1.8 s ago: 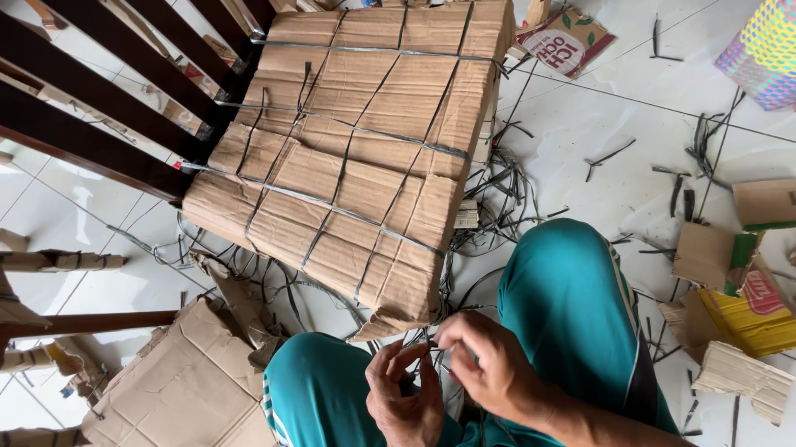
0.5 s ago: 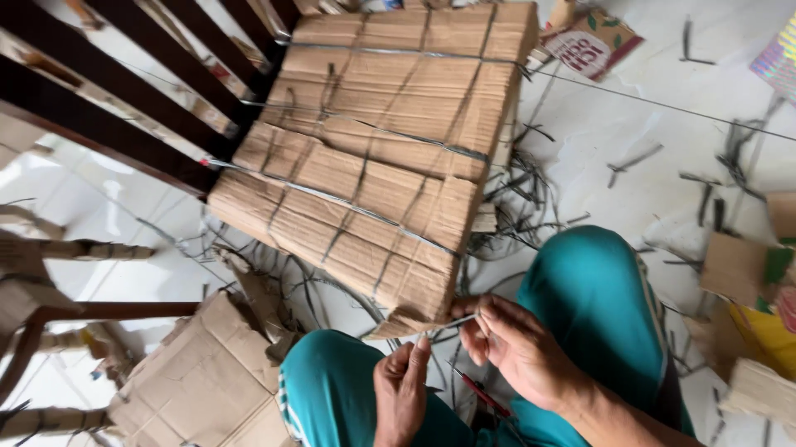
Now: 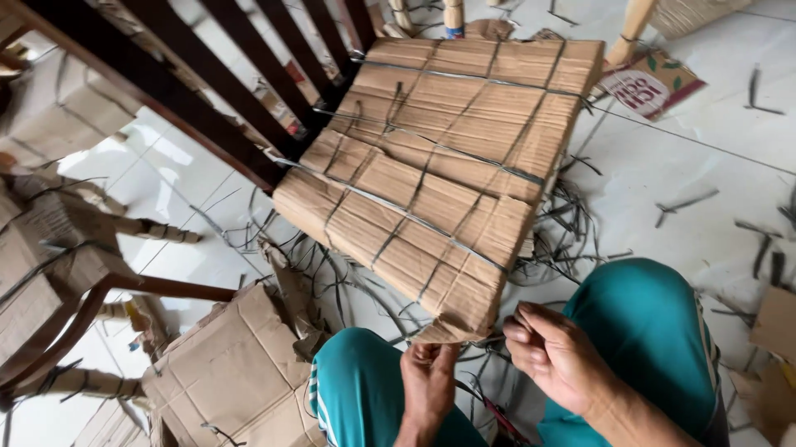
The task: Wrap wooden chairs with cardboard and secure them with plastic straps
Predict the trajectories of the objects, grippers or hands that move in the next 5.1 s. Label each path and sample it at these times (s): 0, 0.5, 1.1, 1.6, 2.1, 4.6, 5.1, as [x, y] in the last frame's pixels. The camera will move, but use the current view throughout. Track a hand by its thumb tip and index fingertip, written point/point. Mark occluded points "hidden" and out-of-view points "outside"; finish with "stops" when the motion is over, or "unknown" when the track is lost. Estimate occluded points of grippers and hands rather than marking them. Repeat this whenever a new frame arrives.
dark wooden chair with cardboard-wrapped seat: [400, 168] [400, 168] [400, 168] [400, 168] [400, 168] [400, 168] [382, 152]
red-handled cutter: [504, 423] [498, 417] [494, 412] [516, 391] [566, 387] hidden hidden
gray plastic strap: [479, 341] [477, 353] [475, 369] [470, 354] [479, 354] [254, 248] hidden
left hand: [454, 332]/[441, 363] [466, 351]/[486, 365] [469, 364]/[469, 363] [468, 357]/[470, 366] [469, 357]/[471, 371] [259, 261]/[281, 261] [246, 199]/[263, 183]
right hand: [521, 310]/[532, 329] [471, 406]/[474, 405] [497, 423]/[508, 410] [546, 401]/[544, 409] [586, 407]/[555, 381] unknown

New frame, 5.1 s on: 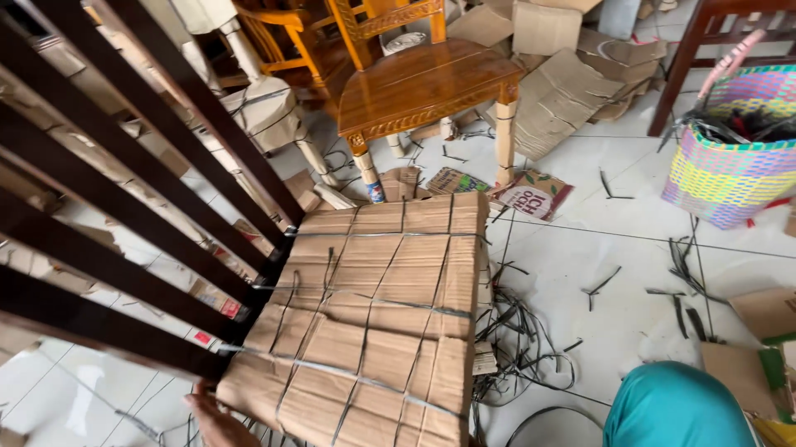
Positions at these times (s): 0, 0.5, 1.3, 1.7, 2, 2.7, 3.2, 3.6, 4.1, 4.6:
dark wooden chair with cardboard-wrapped seat: [330, 310] [360, 278] [392, 255] [389, 252] [391, 252] [392, 256] [382, 234] [391, 237] [395, 242] [396, 245]
tangle of loose plastic straps: [467, 446] [467, 446] [467, 446] [467, 446] [467, 446] [467, 446] [467, 446] [467, 446] [460, 441] [457, 409]
left hand: [188, 402]/[207, 376] [241, 386]/[269, 373] [346, 372]/[341, 366] [343, 381]/[336, 371] [331, 363]/[324, 352] [311, 328]/[287, 309] [279, 266]/[282, 258] [293, 264]/[295, 257] stops

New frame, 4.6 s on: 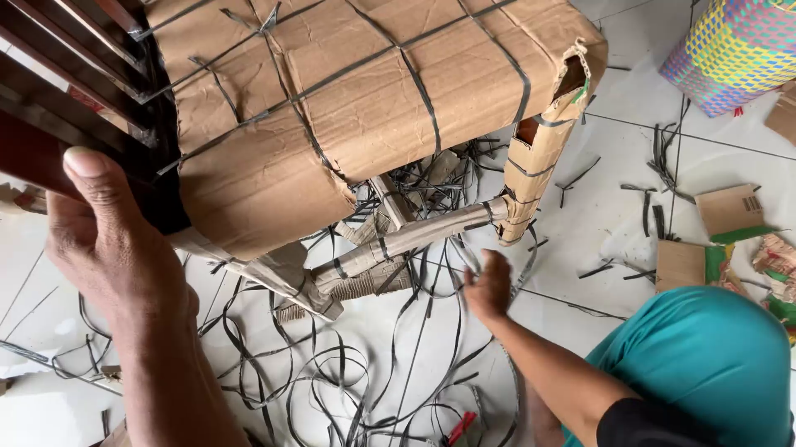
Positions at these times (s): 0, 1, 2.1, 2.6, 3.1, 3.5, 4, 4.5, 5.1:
dark wooden chair with cardboard-wrapped seat: [311, 118] [321, 116] [230, 5] outside outside outside outside [379, 10] [353, 16]
tangle of loose plastic straps: [410, 360] [312, 443] [312, 443] [312, 443] [312, 443] [312, 443] [312, 443] [312, 443] hidden
left hand: [68, 153]/[105, 130] [83, 152]/[111, 129] [156, 221]/[115, 183] [451, 441]/[434, 392] [256, 407]/[225, 379] [252, 230]/[157, 244] [307, 344]/[287, 343] [370, 347]/[340, 339] [265, 184]/[158, 261]
right hand: [464, 266]/[482, 251] [377, 443]/[374, 418] [444, 166]/[435, 81] [450, 163]/[445, 75] [651, 96]/[607, 69] [578, 63]/[611, 19] [553, 74]/[580, 48] [540, 86]/[571, 51] [588, 36]/[529, 76]

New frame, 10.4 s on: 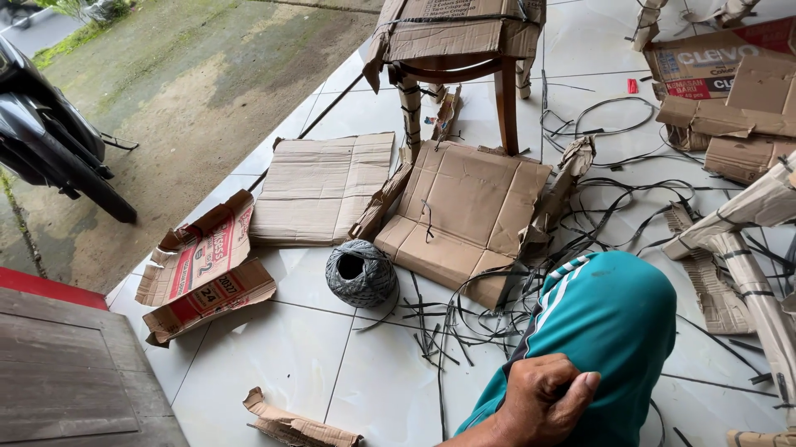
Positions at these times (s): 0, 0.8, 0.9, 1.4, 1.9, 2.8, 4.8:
folded brown cardboard sheet: [460, 217] [460, 217] [460, 217] [460, 217] [455, 201] [398, 168] [626, 242]
left hand: [595, 374]/[576, 396] [410, 291]/[429, 315] [421, 290]/[430, 301] [455, 283]/[449, 297] [448, 249]/[448, 268] [363, 201]/[362, 198] unknown
right hand: [755, 401]/[742, 403] [709, 410]/[687, 423] [705, 411]/[685, 420] [688, 421]/[690, 416] [691, 416]/[681, 417] [699, 420]/[683, 416] [609, 295]/[602, 272]

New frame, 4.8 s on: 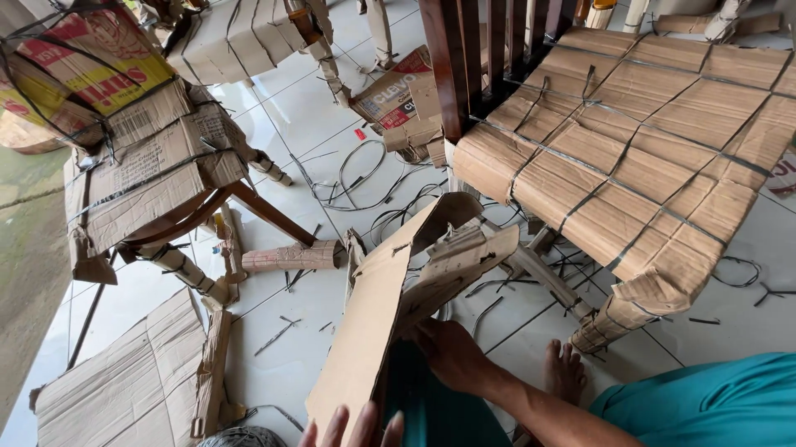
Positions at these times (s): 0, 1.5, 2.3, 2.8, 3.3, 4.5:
folded brown cardboard sheet: [392, 304] [443, 317] [459, 290] [449, 285] [458, 279] [412, 264]
right hand: [419, 343]/[401, 331] [461, 357]/[441, 338] [443, 331]/[434, 334] outside [531, 279]/[552, 262] [518, 320]/[525, 282]

